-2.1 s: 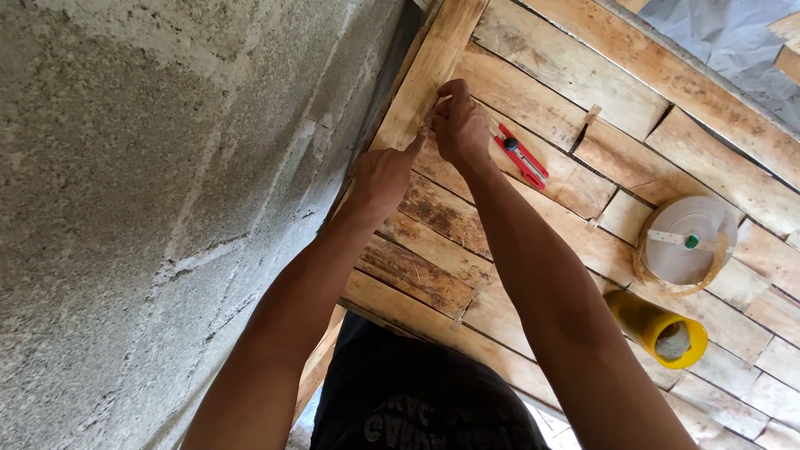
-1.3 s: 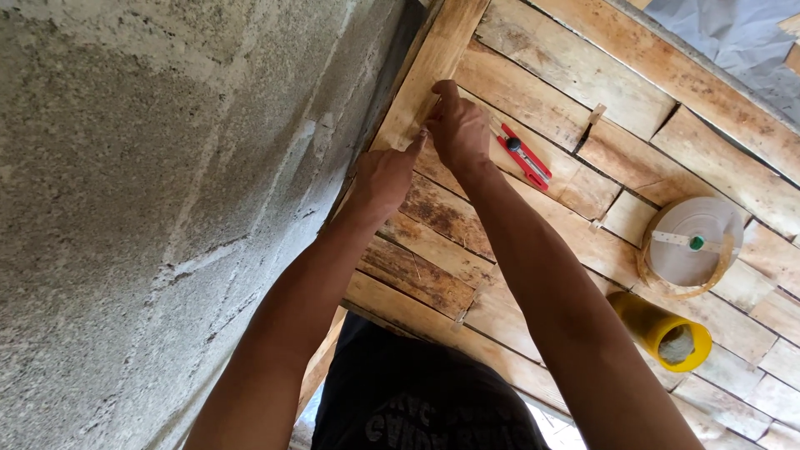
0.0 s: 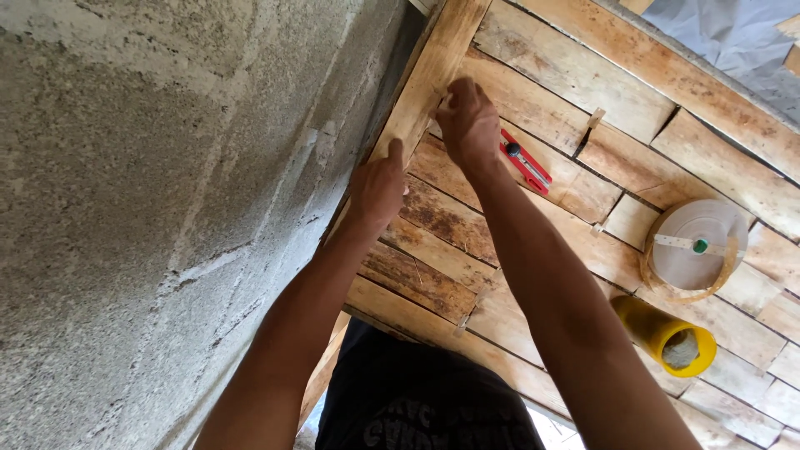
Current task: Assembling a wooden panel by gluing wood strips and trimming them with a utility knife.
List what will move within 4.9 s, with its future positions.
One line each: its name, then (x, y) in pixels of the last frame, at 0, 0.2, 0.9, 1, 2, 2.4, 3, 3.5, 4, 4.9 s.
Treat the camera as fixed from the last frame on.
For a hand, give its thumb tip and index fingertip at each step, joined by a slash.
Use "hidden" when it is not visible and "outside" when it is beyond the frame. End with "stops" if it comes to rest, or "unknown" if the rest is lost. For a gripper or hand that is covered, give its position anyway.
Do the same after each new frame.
small strip of brown paper tape: (406, 190) (406, 187) (402, 181) (404, 178) (375, 239) hidden hidden hidden hidden hidden
left hand: (399, 168)/(394, 140) (404, 177)/(391, 166) (400, 198)/(398, 186) (400, 198)/(399, 192) (384, 243)/(374, 232) (340, 284)/(329, 274) (322, 337)/(300, 323) (343, 358)/(316, 346) unknown
right hand: (434, 110)/(452, 93) (429, 142)/(436, 140) (401, 174)/(424, 155) (409, 163)/(426, 152) (412, 168)/(427, 123) (446, 145)/(440, 112) (428, 72)/(415, 68) (382, 113)/(369, 109) (400, 120)/(367, 127) (367, 277)/(360, 268)

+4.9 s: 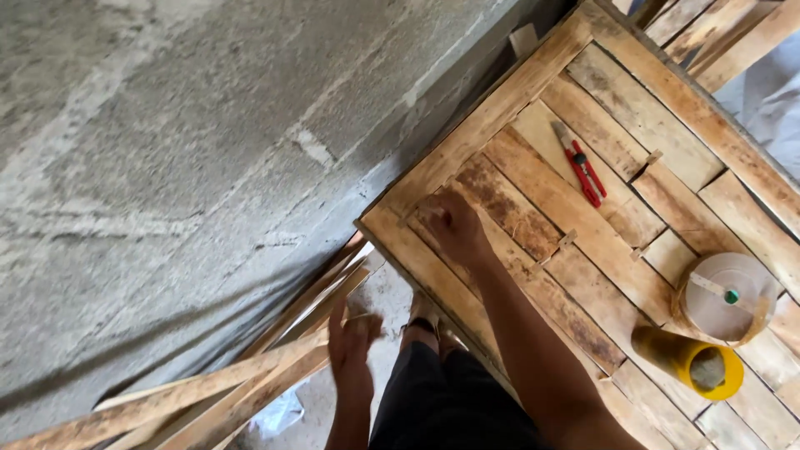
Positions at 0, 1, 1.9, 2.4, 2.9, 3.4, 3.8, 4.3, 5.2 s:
small strip of brown paper tape: hidden (446, 261) (452, 205) (444, 205) (441, 203) (442, 202) (439, 204) (436, 204) hidden
left hand: (363, 326)/(343, 297) (411, 276)/(406, 234) (464, 254)/(443, 222) (462, 255)/(441, 220) (461, 256)/(444, 227) (459, 254)/(442, 227) (457, 255)/(441, 227) (458, 252)/(440, 223) (450, 251)/(440, 222)
right hand: (435, 209)/(431, 200) (459, 245)/(457, 254) (465, 196)/(463, 193) (454, 192)/(453, 190) (451, 192)/(451, 192) (451, 191)/(452, 192) (447, 196)/(452, 194) (438, 197)/(453, 188) (449, 230)/(451, 197)

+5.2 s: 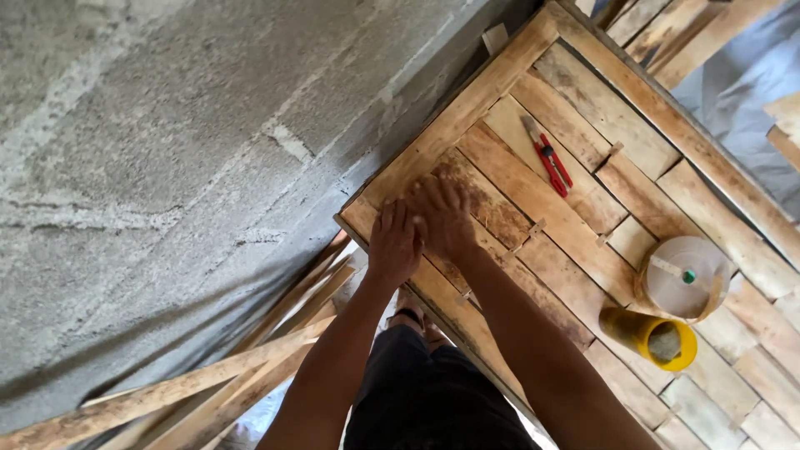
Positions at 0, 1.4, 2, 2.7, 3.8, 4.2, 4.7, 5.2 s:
left hand: (420, 237)/(410, 208) (394, 244)/(397, 213) (444, 212)/(446, 158) (388, 248)/(391, 194) (412, 240)/(417, 185) (390, 267)/(387, 210) (384, 244)/(370, 192) (436, 215)/(438, 158)
right hand: (418, 216)/(420, 184) (458, 258)/(484, 237) (484, 277)/(532, 271) stops

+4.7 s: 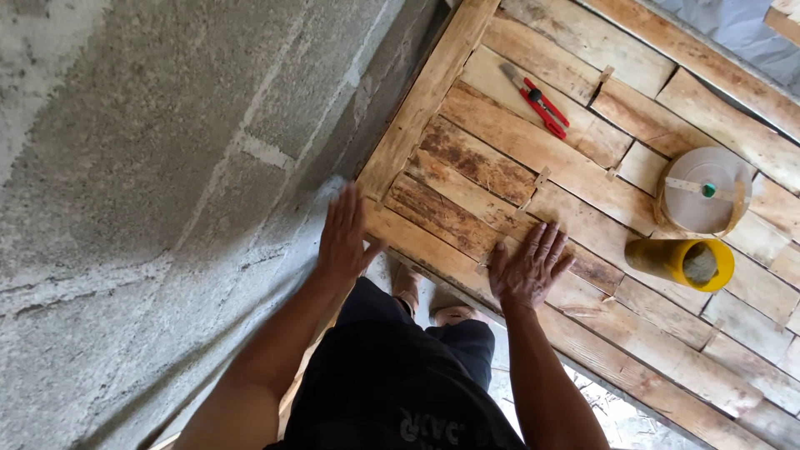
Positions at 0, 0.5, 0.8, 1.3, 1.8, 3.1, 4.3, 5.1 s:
left hand: (387, 243)/(359, 193) (431, 199)/(418, 136) (452, 170)/(446, 107) (488, 105)/(478, 37) (503, 82)/(498, 14) (440, 186)/(425, 131) (452, 166)/(445, 102) (493, 96)/(485, 30)

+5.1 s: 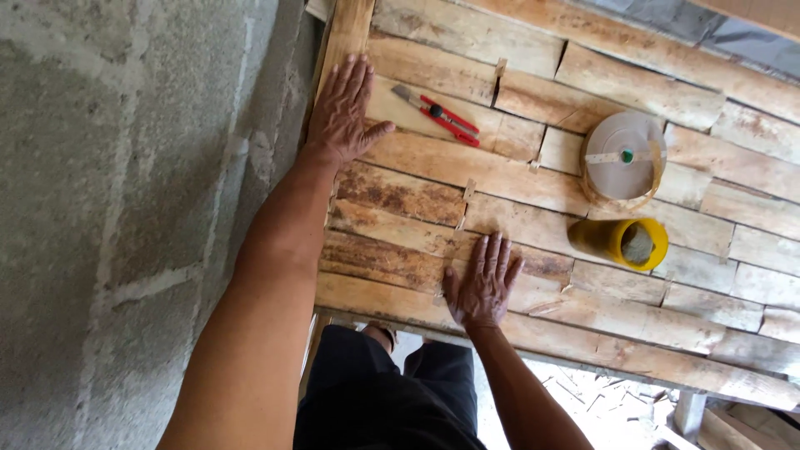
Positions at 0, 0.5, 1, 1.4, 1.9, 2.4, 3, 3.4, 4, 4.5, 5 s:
left hand: (396, 128)/(369, 62) (387, 132)/(360, 70) (360, 225)/(328, 171) (352, 275)/(310, 229) (440, 248)/(425, 210) (443, 245)/(430, 199) (437, 227)/(427, 192) (437, 227)/(429, 193) (438, 231)/(430, 196) (441, 231)/(435, 197) (444, 232)/(437, 197)
right hand: (449, 267)/(488, 235) (446, 268)/(484, 236) (449, 273)/(486, 241) (454, 276)/(491, 245) (463, 271)/(489, 239) (446, 254)/(461, 217) (424, 323)/(438, 276) (442, 319)/(450, 275) (440, 224)/(464, 181) (443, 261)/(464, 225) (443, 332)/(457, 286)

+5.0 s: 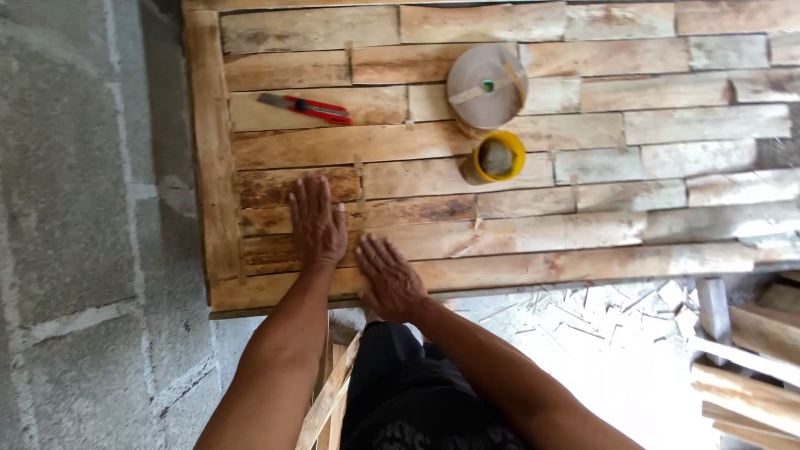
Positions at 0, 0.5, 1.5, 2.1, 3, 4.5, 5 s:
left hand: (339, 203)/(321, 174) (371, 211)/(360, 181) (457, 244)/(462, 210) (457, 245)/(461, 212) (456, 246)/(460, 214) (456, 243)/(458, 211) (464, 246)/(461, 209)
right hand: (363, 290)/(362, 245) (466, 249)/(496, 213) (477, 232)/(492, 196) (468, 230)/(480, 197) (464, 275)/(475, 233) (581, 226)/(622, 205) (576, 241)/(614, 215)

